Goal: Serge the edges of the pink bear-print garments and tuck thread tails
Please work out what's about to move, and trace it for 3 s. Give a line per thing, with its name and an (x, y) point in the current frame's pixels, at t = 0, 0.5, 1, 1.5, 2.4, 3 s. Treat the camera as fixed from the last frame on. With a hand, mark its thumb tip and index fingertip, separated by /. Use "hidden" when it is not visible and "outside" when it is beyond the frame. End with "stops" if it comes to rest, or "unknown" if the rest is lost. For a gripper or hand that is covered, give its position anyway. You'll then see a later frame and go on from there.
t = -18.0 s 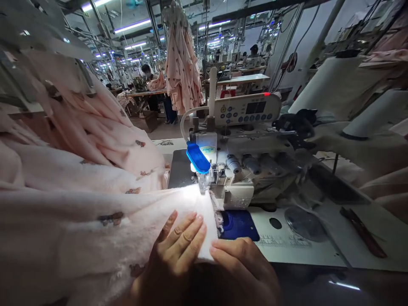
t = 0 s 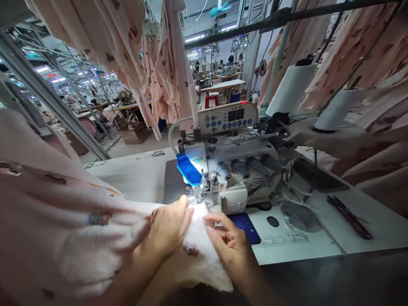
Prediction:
pink bear-print garment on clip hanger: (83, 229) (93, 233) (94, 244) (90, 254) (77, 240) (92, 238)
left hand: (186, 208)/(184, 214) (207, 246)/(202, 227) (202, 276)/(210, 266) (205, 300)/(216, 289) (205, 234)/(196, 203) (187, 248)/(203, 228)
right hand: (206, 227)/(202, 226) (207, 237)/(207, 219) (208, 276)/(213, 291) (224, 289)/outside (228, 267)/(221, 268) (222, 250)/(211, 251)

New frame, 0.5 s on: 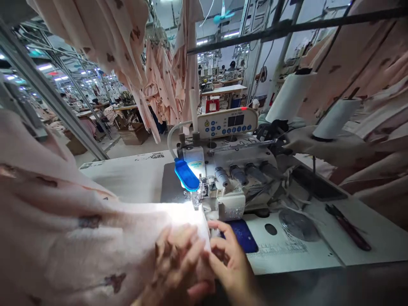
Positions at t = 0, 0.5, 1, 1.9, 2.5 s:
pink bear-print garment on clip hanger: (86, 234) (87, 245) (82, 256) (69, 240) (85, 239)
left hand: (202, 250)/(198, 230) (196, 280)/(205, 271) outside/(210, 295) (201, 238)/(193, 205) (182, 251)/(199, 232)
right hand: (203, 241)/(203, 222) (203, 281)/(207, 296) (218, 295)/outside (224, 272)/(216, 273) (218, 255)/(206, 256)

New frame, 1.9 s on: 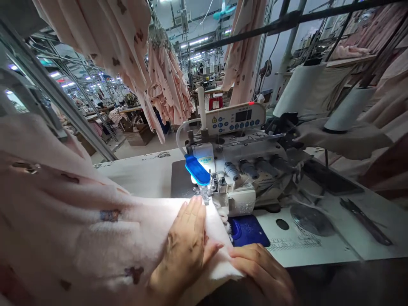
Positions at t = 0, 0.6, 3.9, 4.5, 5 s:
pink bear-print garment on clip hanger: (92, 234) (113, 232) hidden hidden hidden
left hand: (213, 234)/(204, 202) (195, 246)/(211, 227) unknown
right hand: (237, 266)/(229, 267) (231, 249)/(220, 250) outside outside outside/(10, 217)

